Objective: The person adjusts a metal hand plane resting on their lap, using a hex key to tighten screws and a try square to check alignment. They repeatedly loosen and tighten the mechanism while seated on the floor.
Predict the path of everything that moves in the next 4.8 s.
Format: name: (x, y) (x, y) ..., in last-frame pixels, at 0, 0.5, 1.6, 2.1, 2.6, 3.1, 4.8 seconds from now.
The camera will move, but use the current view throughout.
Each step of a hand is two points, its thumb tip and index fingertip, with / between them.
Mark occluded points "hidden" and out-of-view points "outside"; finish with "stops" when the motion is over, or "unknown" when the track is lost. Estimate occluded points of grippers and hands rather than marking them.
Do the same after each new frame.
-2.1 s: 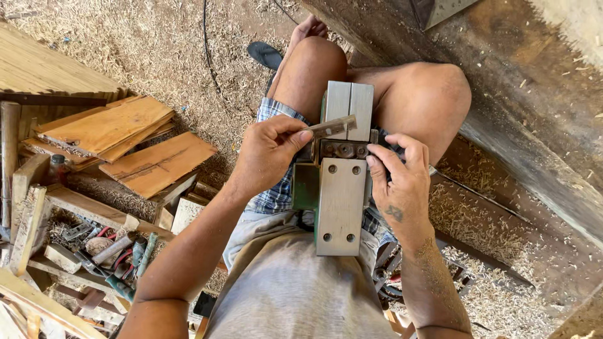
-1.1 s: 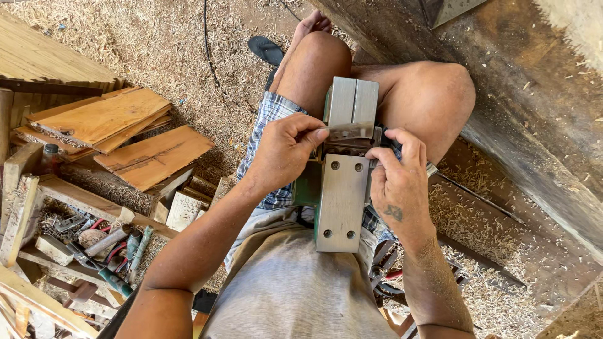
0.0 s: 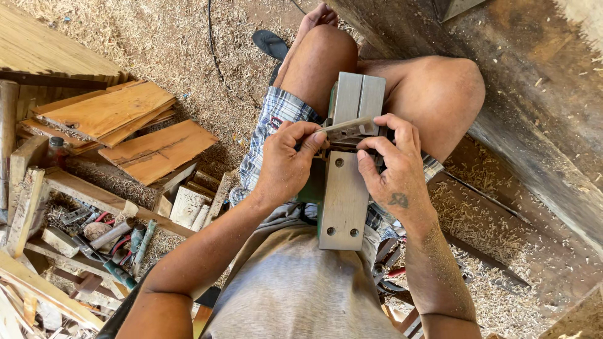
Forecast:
left hand: (324, 135)/(324, 134) (332, 141)/(331, 135) (335, 130)/(327, 131) (334, 128)/(324, 125) (333, 128)/(327, 128) (331, 130)/(325, 129) (329, 117)/(319, 109)
right hand: (360, 155)/(363, 147) (362, 157)/(363, 148) (369, 136)/(380, 126) (369, 130)/(384, 117) (371, 139)/(375, 129) (370, 144)/(371, 132) (363, 145)/(365, 130)

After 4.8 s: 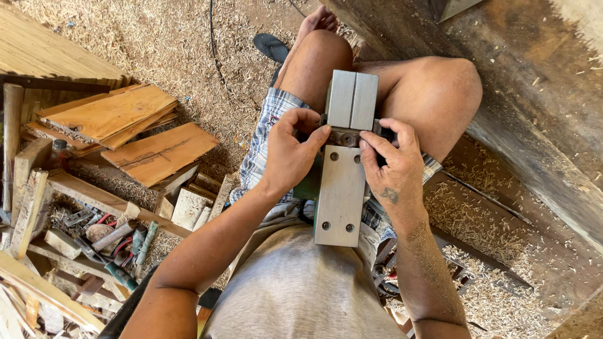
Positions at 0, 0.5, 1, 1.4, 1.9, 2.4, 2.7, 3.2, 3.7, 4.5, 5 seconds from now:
right hand: (361, 145)/(363, 130) (362, 144)/(364, 132) (359, 148)/(363, 132) (356, 152)/(359, 137) (354, 155)/(357, 143) (357, 148)/(359, 135) (357, 146)/(358, 133) (357, 145)/(360, 132) (357, 149)/(358, 132) (356, 160)/(365, 141) (357, 162)/(358, 146)

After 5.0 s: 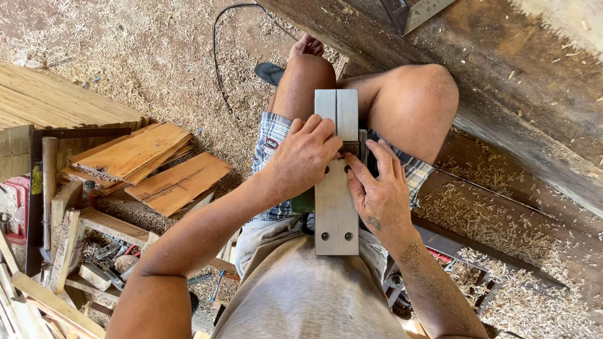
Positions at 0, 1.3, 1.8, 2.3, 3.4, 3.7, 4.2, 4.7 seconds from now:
chrome T-handle socket wrench: hidden hidden (288, 40) (325, 138) (329, 17) (337, 114) (341, 134) (341, 137)
right hand: (350, 172)/(349, 157) (349, 176)/(346, 154) (347, 179)/(346, 156) (345, 180)/(344, 158) (341, 176)/(342, 154) (336, 180)/(341, 152) (329, 184)/(340, 150) (329, 183)/(341, 153)

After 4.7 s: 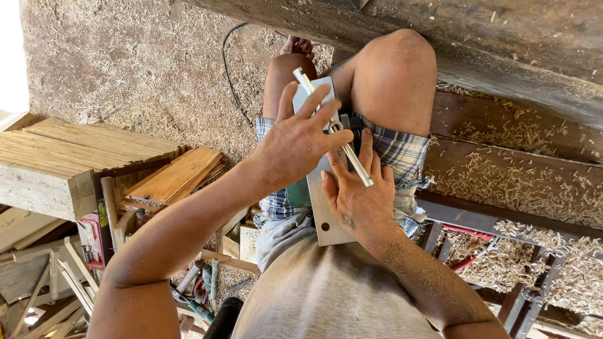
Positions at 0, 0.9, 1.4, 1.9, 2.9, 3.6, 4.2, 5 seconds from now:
chrome T-handle socket wrench: (334, 126) (332, 134) (333, 121) (323, 133) (319, 146) (326, 148) (330, 147) (284, 151)
left hand: (329, 146)/(344, 137) (323, 137)/(337, 129) (335, 134)/(328, 116) (308, 143)/(333, 130) (316, 155)/(327, 149) (311, 155)/(342, 142) (336, 161)/(330, 144) (293, 154)/(280, 142)
right hand: (326, 174)/(331, 142) (324, 175)/(328, 141) (328, 176)/(330, 140) (349, 146)/(358, 123) (346, 148)/(352, 121) (349, 149)/(354, 122) (345, 146)/(351, 122) (338, 144)/(354, 122)

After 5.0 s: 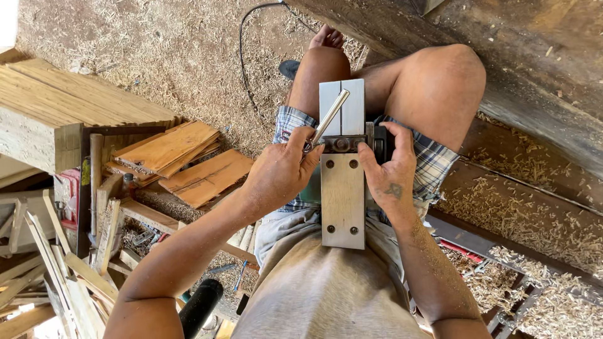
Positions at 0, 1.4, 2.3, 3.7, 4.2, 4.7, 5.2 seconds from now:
chrome T-handle socket wrench: (311, 143) (322, 138) (325, 141) (340, 146) (336, 132) (336, 137) (344, 138)
left hand: (321, 147)/(308, 133) (310, 159)/(328, 153) (316, 154)/(331, 128) (337, 155)/(343, 136) (328, 147)/(351, 141) (340, 151)/(334, 106) (331, 159)/(344, 153)

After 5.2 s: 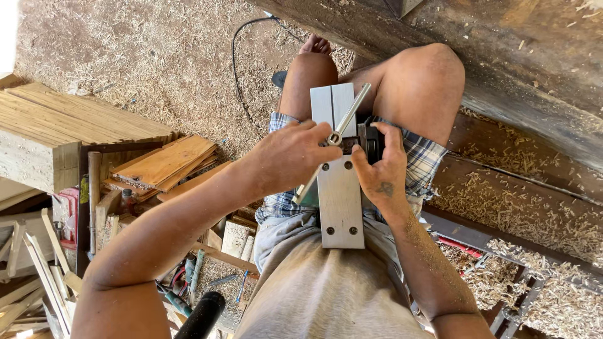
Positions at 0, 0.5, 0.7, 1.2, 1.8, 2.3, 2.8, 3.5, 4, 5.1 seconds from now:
chrome T-handle socket wrench: (334, 139) (333, 147) (337, 140) (331, 146) (331, 148) (333, 149) (334, 144) (329, 147) (325, 144) (334, 157)
left hand: (322, 161)/(335, 154) (323, 150)/(337, 141) (333, 142)/(350, 121) (340, 161)/(335, 131) (339, 157)/(340, 135) (335, 164)/(342, 159) (331, 149)/(345, 142) (323, 145)/(329, 119) (323, 151)/(347, 137) (325, 173)/(355, 126)
right hand: (356, 147)/(373, 125) (333, 157)/(333, 135) (334, 159)/(333, 133) (334, 158)/(334, 136) (331, 158)/(330, 133) (332, 161)/(330, 136) (329, 160)/(334, 138) (332, 156)/(331, 137) (329, 160)/(328, 139) (325, 176)/(362, 105)

